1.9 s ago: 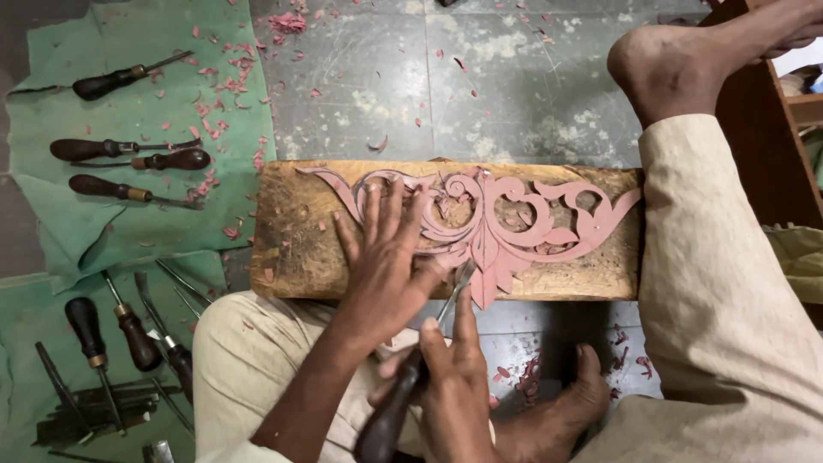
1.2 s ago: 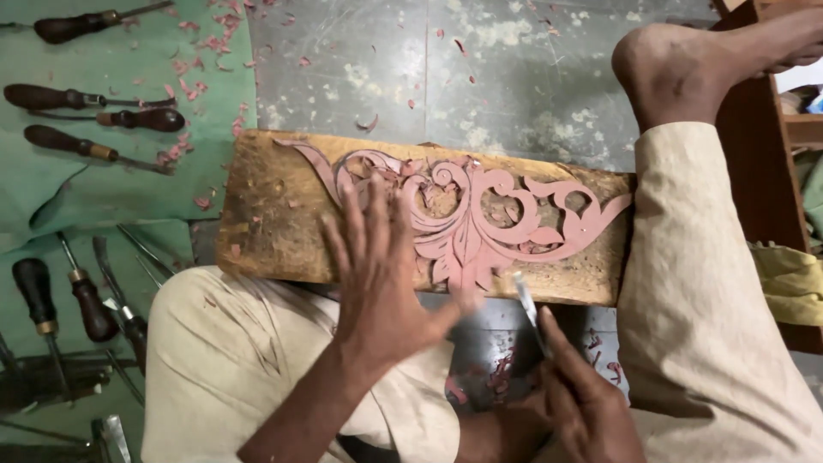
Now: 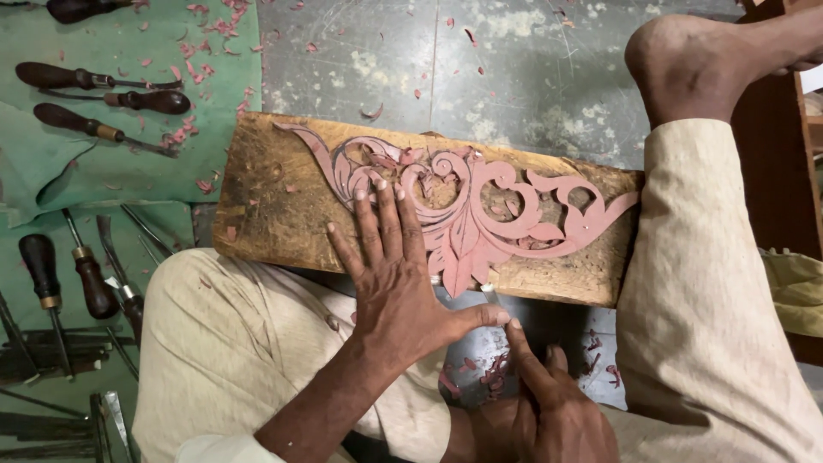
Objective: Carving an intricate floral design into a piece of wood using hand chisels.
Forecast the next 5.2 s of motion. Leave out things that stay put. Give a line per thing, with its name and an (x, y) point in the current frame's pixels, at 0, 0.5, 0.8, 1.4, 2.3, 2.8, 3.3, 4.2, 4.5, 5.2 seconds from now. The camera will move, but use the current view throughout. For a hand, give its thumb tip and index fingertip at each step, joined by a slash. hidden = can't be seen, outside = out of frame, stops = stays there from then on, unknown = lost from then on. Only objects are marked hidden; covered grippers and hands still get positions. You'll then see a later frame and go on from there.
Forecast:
flat chisel with dark wooden handle: (525, 367) (517, 362) (517, 359) (520, 368) (511, 344) (524, 359) (514, 354) (523, 353) stops
left hand: (505, 320)/(395, 194) (499, 310)/(395, 190) (500, 301)/(393, 191) (506, 318)/(391, 195) (494, 290)/(391, 192) (505, 309)/(394, 191) (497, 300)/(395, 192) (496, 299)/(395, 192) (487, 288)/(395, 193) (491, 290)/(391, 191)
right hand: (522, 379)/(512, 319) (512, 378)/(508, 311) (505, 367)/(507, 302) (527, 389)/(511, 323) (509, 357)/(508, 287) (526, 369)/(508, 318) (514, 369)/(501, 310) (520, 369)/(503, 303) (509, 363)/(499, 294) (515, 362)/(500, 297)

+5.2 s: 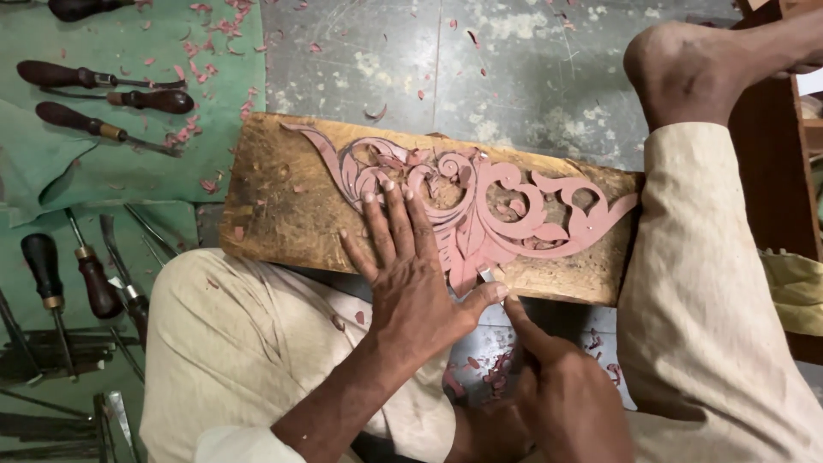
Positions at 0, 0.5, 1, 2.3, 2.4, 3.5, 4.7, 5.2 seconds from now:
flat chisel with dark wooden handle: (530, 350) (529, 341) (532, 359) (536, 346) (539, 354) (533, 347) (532, 355) (554, 333)
left hand: (503, 292)/(403, 191) (496, 265)/(403, 192) (516, 306)/(401, 195) (503, 273)/(400, 195) (508, 283)/(402, 192) (507, 280)/(405, 191) (512, 305)/(405, 186) (494, 263)/(400, 188)
right hand: (527, 364)/(510, 298) (520, 350)/(506, 277) (535, 379)/(518, 308) (520, 357)/(509, 281) (526, 364)/(515, 291) (522, 358)/(514, 286) (529, 372)/(510, 299) (534, 341)/(510, 268)

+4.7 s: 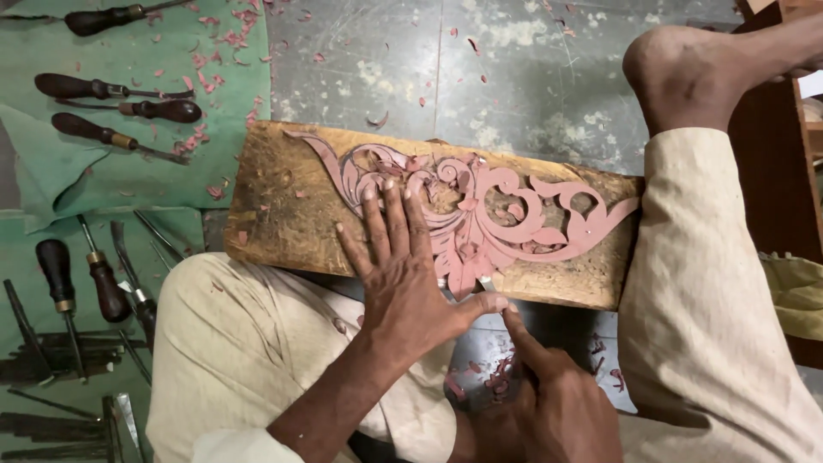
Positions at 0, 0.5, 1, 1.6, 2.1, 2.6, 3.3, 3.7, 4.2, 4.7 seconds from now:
flat chisel with dark wooden handle: (527, 358) (548, 336) (527, 354) (533, 334) (591, 326) (531, 352) (583, 313) (525, 337) (603, 283) (578, 343)
left hand: (506, 308)/(402, 191) (490, 267)/(398, 193) (506, 296)/(402, 190) (492, 263)/(395, 187) (470, 227)/(397, 164) (501, 298)/(404, 192) (495, 278)/(403, 187) (500, 274)/(401, 186) (501, 260)/(397, 182) (507, 276)/(405, 187)
right hand: (523, 375)/(506, 302) (528, 344)/(505, 272) (522, 366)/(509, 295) (516, 340)/(505, 278) (575, 334)/(559, 251) (525, 369)/(506, 299) (563, 325)/(540, 254) (512, 356)/(505, 286) (567, 301)/(508, 236) (576, 360)/(560, 307)

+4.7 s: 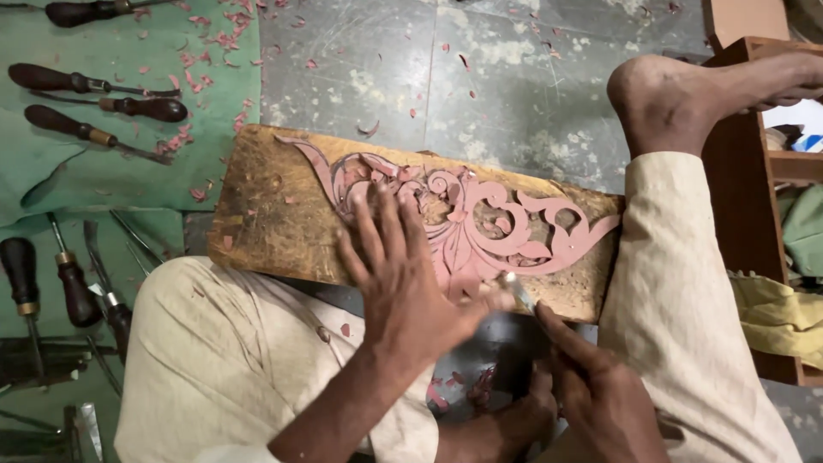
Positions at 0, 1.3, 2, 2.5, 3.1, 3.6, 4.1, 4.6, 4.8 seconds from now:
flat chisel with dark wooden handle: (566, 354) (552, 341) (518, 353) (482, 365) (531, 355) (500, 358) (446, 355) (526, 372) (491, 367)
left hand: (499, 288)/(400, 197) (510, 291)/(392, 198) (494, 284)/(394, 200) (480, 281)/(393, 203) (497, 298)/(396, 196) (482, 280)/(395, 200) (463, 269)/(395, 203) (462, 216)/(385, 149) (482, 273)/(402, 171)
right hand: (564, 371)/(549, 318) (544, 344)/(517, 302) (508, 335)/(494, 301) (480, 330)/(487, 289) (520, 341)/(499, 299) (493, 339)/(487, 296) (454, 315)/(469, 279) (525, 362)/(538, 318) (490, 352)/(498, 309)

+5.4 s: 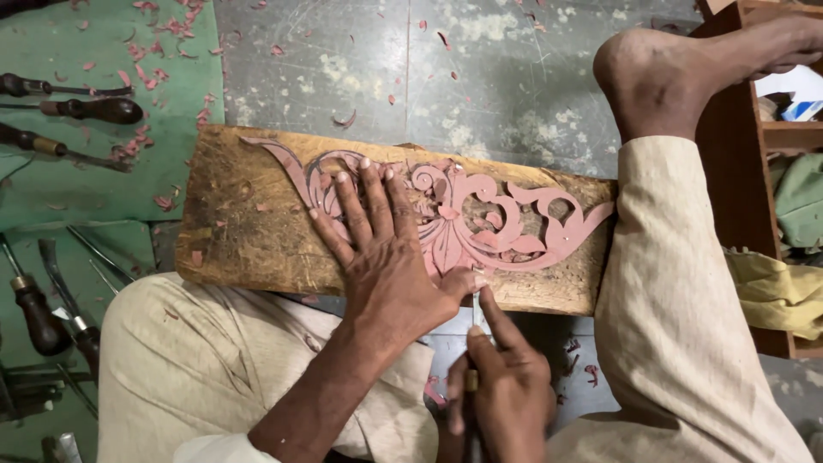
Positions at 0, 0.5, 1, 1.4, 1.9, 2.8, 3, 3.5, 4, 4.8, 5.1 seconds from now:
flat chisel with dark wooden handle: (472, 367) (470, 368) (482, 369) (465, 366) (472, 368) (521, 358) (530, 357) (532, 350) (524, 340) (551, 333) (551, 330)
left hand: (475, 278)/(383, 171) (472, 284)/(384, 169) (476, 284)/(386, 169) (477, 276)/(387, 172) (482, 280)/(387, 168) (497, 303)/(369, 203) (495, 299)/(371, 203) (491, 294)/(378, 200) (482, 277)/(376, 200) (490, 284)/(378, 199) (480, 276)/(376, 200)
right hand: (473, 330)/(477, 292) (473, 337)/(489, 297) (480, 337)/(488, 297) (472, 327)/(489, 289) (474, 328)/(487, 290) (517, 351)/(498, 303) (529, 358)/(505, 312) (529, 352)/(502, 307) (510, 329)/(485, 283) (528, 331)/(501, 292) (529, 327)/(492, 280)

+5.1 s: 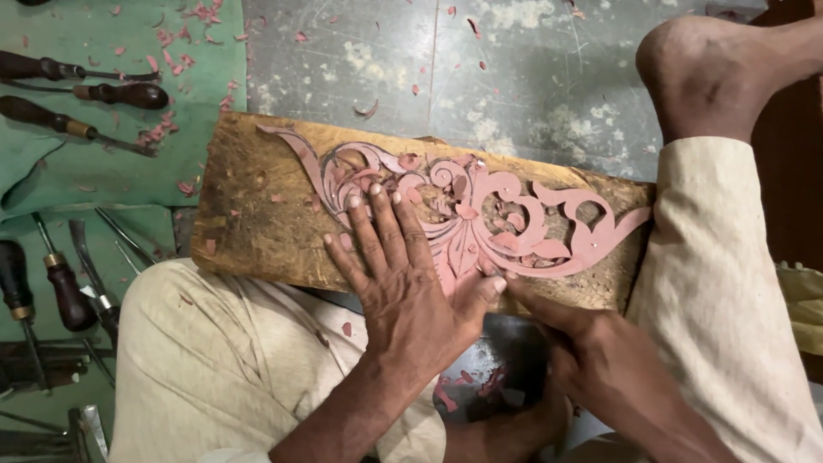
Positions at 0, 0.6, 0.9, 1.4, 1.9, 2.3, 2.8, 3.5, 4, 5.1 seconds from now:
flat chisel with dark wooden handle: (572, 341) (575, 349) (581, 343) (570, 336) (582, 341) (581, 338) (586, 324) (583, 332) (588, 327) (621, 296)
left hand: (498, 280)/(393, 199) (516, 304)/(395, 196) (512, 297)/(395, 198) (499, 281)/(393, 199) (509, 297)/(390, 194) (503, 289)/(388, 196) (496, 285)/(388, 196) (502, 285)/(387, 193) (497, 286)/(389, 194) (489, 271)/(383, 186)
right hand: (549, 335)/(511, 284) (556, 355)/(528, 302) (551, 344)/(527, 309) (546, 342)/(514, 288) (575, 353)/(542, 307) (546, 331)/(522, 299) (570, 331)/(527, 273) (554, 330)/(519, 294) (561, 319)/(524, 265) (615, 298)/(576, 219)

